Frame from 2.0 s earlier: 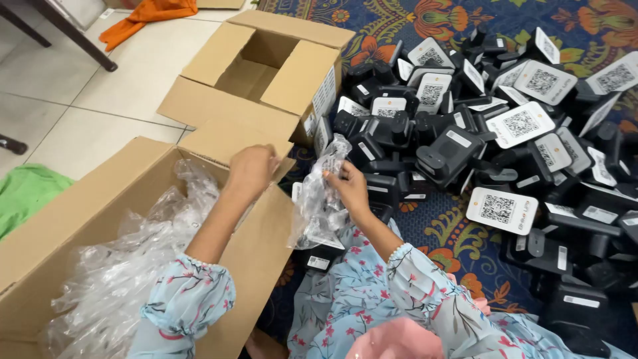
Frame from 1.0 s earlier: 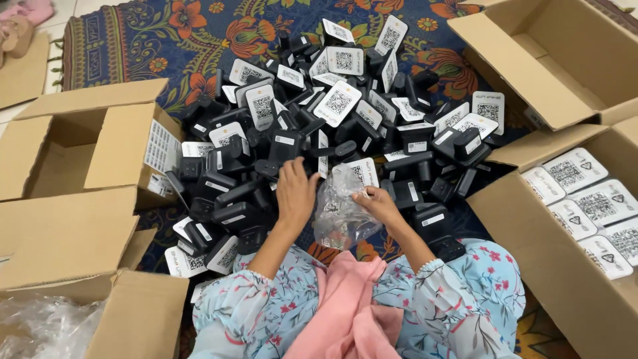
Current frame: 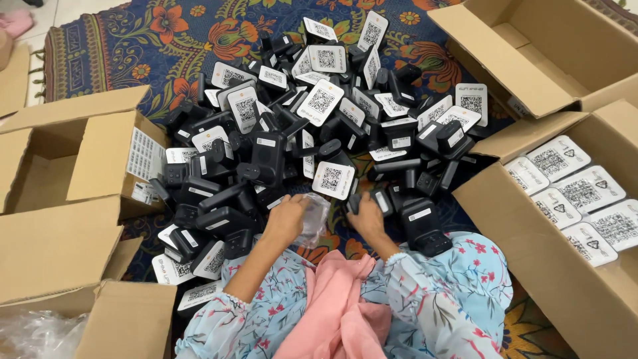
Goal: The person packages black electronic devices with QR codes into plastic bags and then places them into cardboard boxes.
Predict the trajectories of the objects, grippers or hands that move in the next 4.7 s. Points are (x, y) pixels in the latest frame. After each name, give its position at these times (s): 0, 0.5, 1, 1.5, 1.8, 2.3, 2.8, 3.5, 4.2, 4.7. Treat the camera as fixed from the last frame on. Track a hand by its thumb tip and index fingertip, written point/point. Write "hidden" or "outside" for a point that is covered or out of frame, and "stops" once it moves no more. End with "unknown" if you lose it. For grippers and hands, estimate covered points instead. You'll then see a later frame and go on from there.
clear plastic bag: (311, 219) (306, 208) (310, 197) (311, 201) (324, 201) (351, 195) (352, 207) (336, 213) (322, 230) (322, 230)
black device with QR code: (373, 203) (335, 227) (359, 201) (344, 205) (344, 213) (343, 199) (344, 202) (330, 211) (319, 230) (317, 240)
left hand: (294, 215)/(307, 200) (289, 211)/(302, 190) (296, 198)/(307, 179) (306, 185)/(318, 169) (314, 198)/(323, 175) (365, 242)/(386, 216) (320, 177)/(307, 153) (373, 232)/(348, 200) (356, 237)/(357, 228) (302, 199)/(302, 202)
right hand: (349, 213)/(363, 196) (346, 252)/(341, 215) (387, 203)/(374, 202) (370, 198)/(362, 197) (361, 209)/(362, 204) (361, 211)/(355, 206) (368, 212)/(357, 207) (362, 223)/(353, 218) (345, 228)/(340, 223) (333, 208)/(331, 212)

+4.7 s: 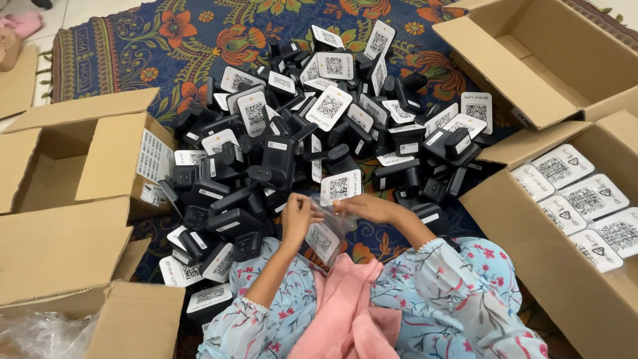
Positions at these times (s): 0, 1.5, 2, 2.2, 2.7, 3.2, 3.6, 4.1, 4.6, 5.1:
clear plastic bag: (328, 229) (331, 231) (330, 232) (329, 241) (329, 218) (444, 175) (602, 218) (619, 263) (624, 249) outside
black device with QR code: (323, 239) (326, 238) (327, 241) (329, 245) (329, 218) (443, 178) (600, 220) (619, 263) (624, 249) outside
left hand: (308, 198)/(308, 201) (326, 203)/(327, 209) (324, 206)/(322, 197) (339, 231)/(337, 218) (322, 209)/(315, 207) (418, 189)/(413, 166) (559, 216)/(565, 197) (592, 258)/(595, 250) (579, 244)/(596, 231) (391, 153)/(393, 139)
right hand: (340, 207)/(337, 212) (346, 213)/(342, 208) (335, 212)/(334, 203) (336, 216)/(333, 218) (356, 206)/(357, 209) (447, 191)/(454, 170) (601, 231)/outside (625, 275)/outside (607, 253)/outside (410, 157)/(425, 142)

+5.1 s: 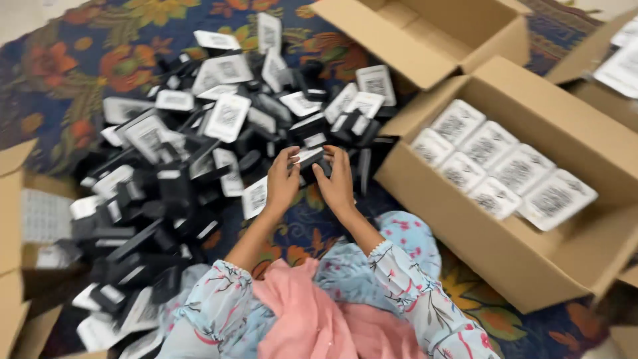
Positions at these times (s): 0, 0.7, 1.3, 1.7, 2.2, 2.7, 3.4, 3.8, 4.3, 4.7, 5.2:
clear plastic bag: hidden outside outside (123, 261) (246, 228) (260, 243) (244, 250) (248, 256) (237, 254) (250, 247) (276, 244)
black device with QR code: (355, 227) (355, 227) (355, 227) (355, 227) (355, 227) (338, 222) (298, 227) (278, 230) (274, 250) (254, 246) (249, 261)
left hand: (297, 164)/(297, 149) outside outside (180, 232)/(171, 229) (280, 236)/(277, 220) (275, 222)/(266, 218) (236, 226)/(239, 218) (248, 214)/(250, 210) (250, 223)/(250, 217) (280, 235)/(279, 216) (263, 224)/(266, 215)
right hand: (314, 165)/(326, 146) outside outside (196, 270)/(193, 247) (304, 223)/(299, 228) (323, 242)/(328, 201) (322, 226)/(324, 212) (303, 235)/(297, 213) (292, 254)/(301, 230) (285, 246)/(288, 231) (281, 251)/(279, 243)

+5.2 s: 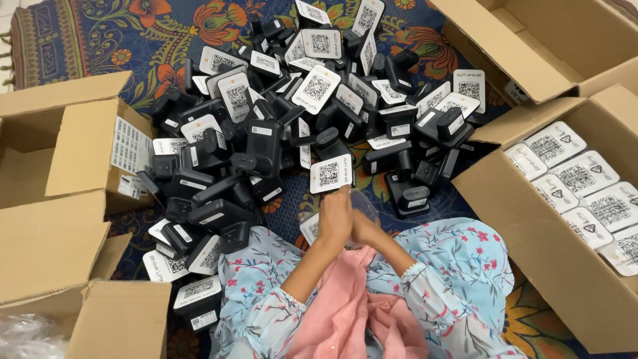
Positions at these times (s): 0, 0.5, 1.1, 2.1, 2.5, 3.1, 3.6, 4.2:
clear plastic bag: (344, 219) (331, 226) (332, 222) (331, 230) (338, 242) (435, 177) (637, 220) (576, 254)
black device with QR code: (317, 229) (322, 240) (324, 239) (326, 239) (336, 244) (435, 181) (637, 222) (576, 254)
left hand: (347, 194)/(349, 187) (308, 185)/(324, 171) (312, 200)/(303, 174) (331, 203)/(329, 198) (333, 241)/(345, 224) (408, 185)/(397, 174) (582, 220)/(584, 197) (557, 241)/(562, 238)
right hand: (341, 229)/(338, 222) (357, 225)/(346, 197) (355, 225)/(379, 193) (339, 210)/(338, 198) (342, 217)/(337, 214) (442, 193)/(437, 179) (634, 228)/outside (578, 262)/(612, 256)

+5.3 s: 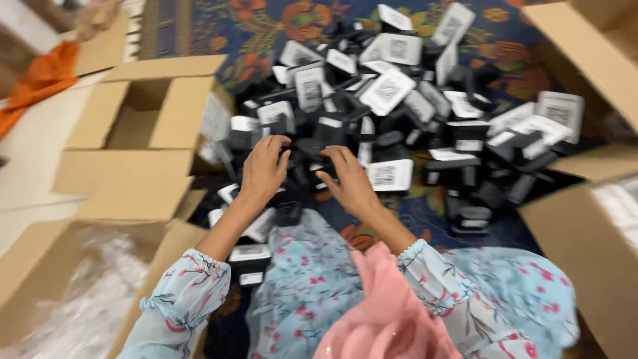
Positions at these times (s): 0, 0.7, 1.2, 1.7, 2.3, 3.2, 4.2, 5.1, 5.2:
clear plastic bag: hidden (91, 254) (117, 251) (307, 206) (314, 203) (351, 238) (353, 231) (377, 212) (374, 194)
black device with QR code: (389, 176) (389, 176) (389, 176) (389, 176) (389, 176) (389, 176) (382, 188) (405, 238) (400, 244)
left hand: (288, 152)/(286, 142) (103, 276)/(120, 258) (107, 219)/(108, 215) (296, 182)/(296, 180) (338, 204)/(344, 203) (360, 231)/(360, 216) (327, 236)/(345, 214) (372, 219)/(387, 194) (363, 217)/(383, 195)
right hand: (319, 175)/(324, 153) (142, 277)/(147, 274) (147, 280)/(139, 262) (334, 206)/(338, 201) (340, 261)/(357, 210) (386, 224)/(383, 231) (386, 217)/(379, 216) (441, 237)/(429, 237) (427, 240)/(422, 236)

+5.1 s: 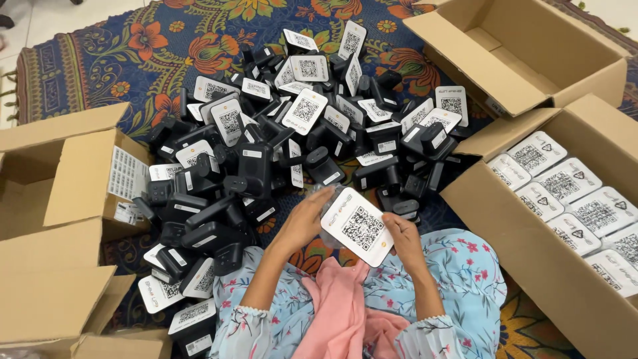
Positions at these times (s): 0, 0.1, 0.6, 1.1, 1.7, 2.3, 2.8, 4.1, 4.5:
clear plastic bag: (327, 207) (321, 192) (331, 205) (330, 222) (345, 212) (345, 222) (338, 219) (302, 225) (308, 225)
black device with QR code: (358, 226) (355, 232) (365, 227) (338, 223) (340, 203) (343, 218) (337, 211) (309, 227) (313, 229)
left hand: (324, 215)/(332, 189) (316, 215)/(329, 191) (326, 244)/(340, 215) (361, 268)/(375, 237) (323, 202)/(314, 206) (314, 224)/(324, 220) (312, 216)/(324, 209) (285, 230)/(287, 230) (301, 233)/(280, 219)
right hand: (386, 216)/(377, 219) (376, 222)/(371, 220) (389, 219)/(390, 224) (370, 233)/(362, 235) (367, 220)/(358, 218) (377, 228)/(369, 226) (363, 227)/(348, 229) (335, 222)/(341, 230) (317, 205)/(313, 195)

